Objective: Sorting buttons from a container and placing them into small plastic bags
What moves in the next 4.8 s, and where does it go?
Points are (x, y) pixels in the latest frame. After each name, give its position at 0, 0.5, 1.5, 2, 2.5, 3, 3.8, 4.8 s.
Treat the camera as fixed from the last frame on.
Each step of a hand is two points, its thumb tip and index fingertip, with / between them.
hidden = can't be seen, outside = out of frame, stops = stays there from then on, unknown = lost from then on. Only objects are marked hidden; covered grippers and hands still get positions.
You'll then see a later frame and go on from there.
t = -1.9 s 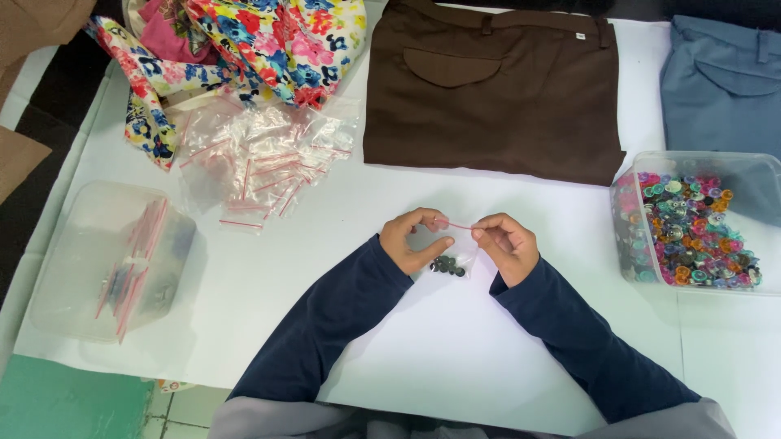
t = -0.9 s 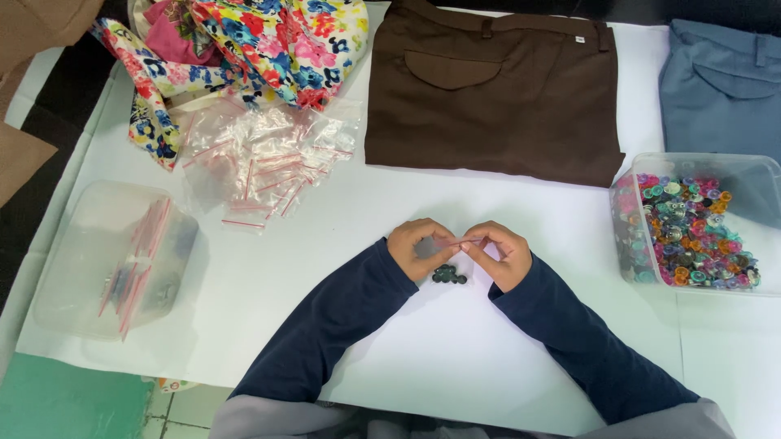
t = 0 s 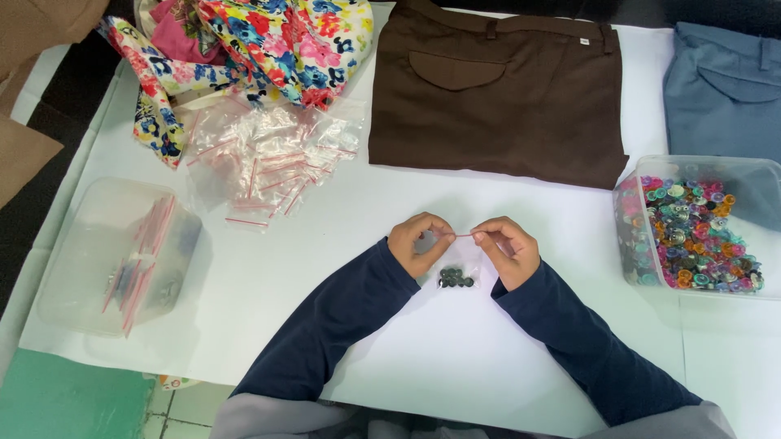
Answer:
small zip bag of dark buttons: (458, 261) (460, 260) (461, 253) (459, 251) (454, 236) (458, 221) (442, 233) (72, 280)
left hand: (453, 235)/(452, 234) (456, 239)/(454, 236) (449, 229)/(448, 228) (445, 226)/(443, 230) (435, 215)/(437, 216) (445, 226)/(446, 220) (435, 246)/(426, 231) (24, 292)/(7, 298)
right hand: (476, 232)/(473, 231) (467, 237)/(468, 234) (484, 228)/(473, 227) (488, 227)/(477, 227) (474, 232)/(472, 225) (479, 230)/(476, 228) (453, 244)/(453, 242) (108, 255)/(94, 244)

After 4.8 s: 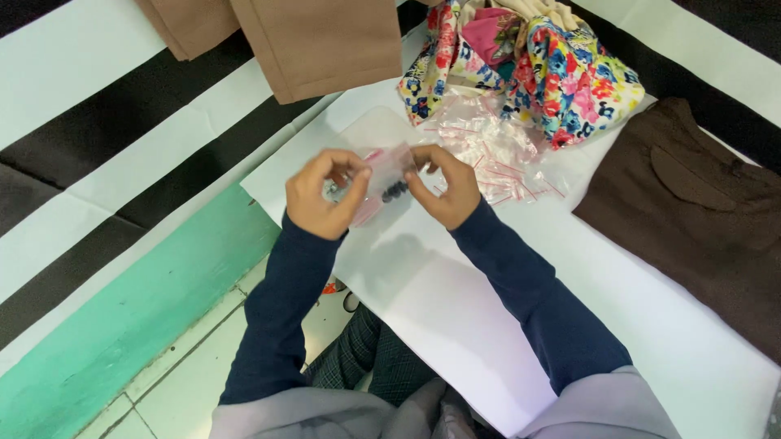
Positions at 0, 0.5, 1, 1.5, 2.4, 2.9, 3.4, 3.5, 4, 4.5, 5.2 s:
small zip bag of dark buttons: (387, 178) (347, 168) (345, 182) (343, 183) (345, 186) (352, 188) (359, 193) (358, 193) (358, 187) stops
bunch of filled zip bags with pink seals: (370, 195) (370, 195) (370, 195) (370, 195) (371, 186) (367, 181) (366, 178) (366, 179) (364, 172) (362, 172) (351, 175)
left hand: (369, 169)/(359, 167) (332, 156)/(328, 152) (333, 174)/(330, 168) (327, 178)/(323, 173) (331, 178)/(330, 170) (339, 186)/(341, 190) (361, 215)/(345, 202) (361, 216)/(346, 202) (343, 184)/(336, 180) (340, 186)/(340, 189) (342, 192)/(340, 189)
right hand: (406, 174)/(406, 161) (375, 192)/(361, 174) (360, 171)/(355, 169) (353, 172)/(348, 168) (390, 217)/(369, 188) (397, 196)/(383, 196) (381, 186)/(385, 200) (378, 186)/(387, 198) (374, 180)/(375, 180) (376, 187)/(371, 183) (369, 184)/(361, 166)

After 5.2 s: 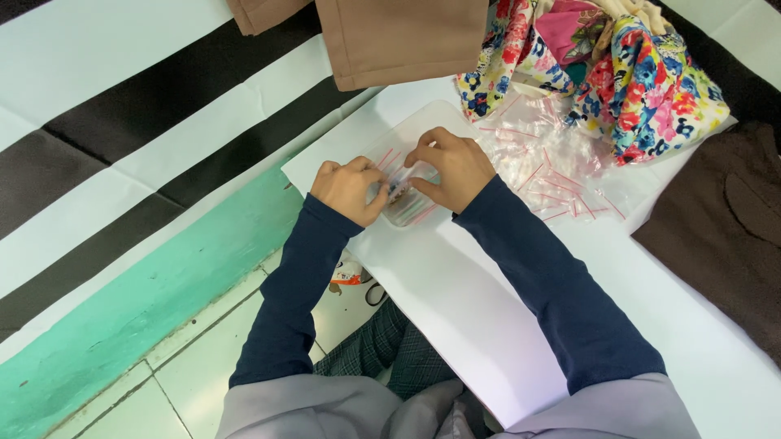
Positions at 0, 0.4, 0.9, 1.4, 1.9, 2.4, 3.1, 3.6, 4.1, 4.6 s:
small zip bag of dark buttons: (398, 187) (394, 195) (394, 196) (393, 194) (397, 196) (401, 193) (399, 197) (399, 201) (401, 196) (410, 198)
left hand: (385, 187)/(382, 183) (364, 182)/(383, 169) (366, 178)/(378, 159) (371, 181)/(372, 160) (371, 179)/(373, 159) (369, 180)/(372, 158) (369, 177)/(372, 157) (370, 176)/(373, 156) (369, 182)/(378, 160) (402, 189)/(383, 162)
right hand: (416, 183)/(410, 163) (410, 176)/(407, 172) (399, 166)/(400, 165) (407, 171)/(397, 152) (416, 213)/(407, 196) (409, 176)/(409, 165) (421, 201)/(398, 121) (407, 186)/(387, 165) (414, 186)/(412, 180) (427, 188)/(425, 162)

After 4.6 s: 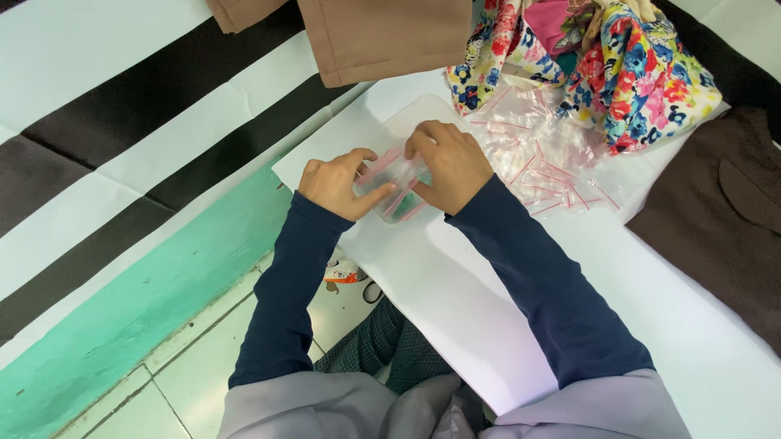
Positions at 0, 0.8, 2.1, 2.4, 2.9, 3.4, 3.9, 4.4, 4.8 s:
bunch of filled zip bags with pink seals: (384, 168) (391, 162) (411, 166) (411, 166) (411, 166) (411, 166) (411, 166) (411, 166) hidden
left hand: (392, 186)/(372, 160) (368, 179)/(371, 160) (398, 199)/(378, 160) (454, 262)/(452, 258) (443, 244)/(442, 230) (512, 274)/(515, 256) (630, 327)/(644, 317) (752, 415)/outside outside
right hand: (417, 185)/(414, 159) (410, 195)/(403, 194) (418, 208)/(416, 179) (454, 235)/(448, 229) (456, 250)/(453, 228) (521, 280)/(523, 256) (670, 362)/(682, 339) outside outside

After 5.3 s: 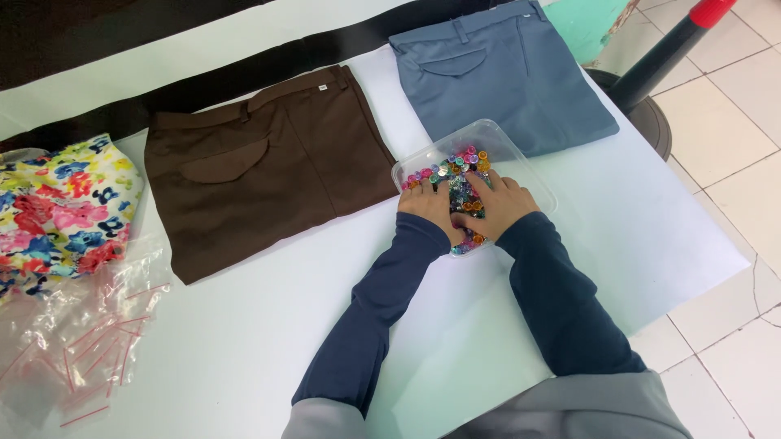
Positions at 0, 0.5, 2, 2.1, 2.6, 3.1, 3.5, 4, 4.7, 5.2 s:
orange button: hidden hidden hidden hidden hidden (453, 197) (435, 202) (355, 262) (344, 251) (343, 256)
left hand: (458, 231)/(442, 188) (446, 227)/(446, 202) (455, 225)/(448, 218) (452, 223)/(450, 215) (449, 212)/(451, 194) (459, 204)/(458, 190) (435, 207)/(432, 200) (350, 268)/(354, 260) (341, 259)/(339, 250) (343, 263)/(336, 257)
right hand: (457, 217)/(468, 174) (458, 211)/(459, 179) (465, 219)/(466, 201) (467, 222)/(464, 201) (466, 177)/(461, 171) (455, 192)/(451, 146) (441, 194)/(449, 164) (368, 278)/(356, 260) (349, 256)/(342, 246) (348, 259)/(342, 253)

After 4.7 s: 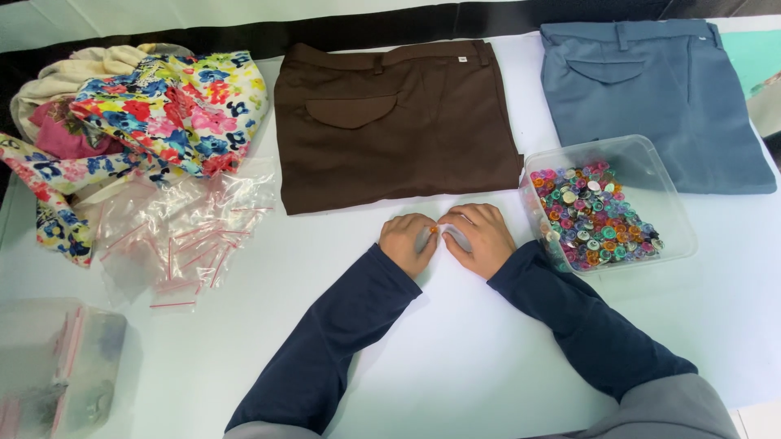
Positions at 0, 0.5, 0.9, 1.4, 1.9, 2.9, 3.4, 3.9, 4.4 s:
left hand: (433, 236)/(434, 227) (434, 241)/(429, 233) (433, 245)/(429, 233) (461, 247)/(466, 237) (552, 214)/(557, 181) (544, 215)/(545, 210) (549, 236)/(538, 214) (550, 227)/(535, 226) (544, 235)/(531, 226)
right hand: (445, 235)/(442, 224) (444, 238)/(439, 230) (444, 239)/(438, 230) (478, 267)/(466, 256) (564, 221)/(562, 181) (582, 212)/(574, 188) (564, 219)/(551, 206) (577, 222)/(567, 200) (570, 223)/(570, 216)

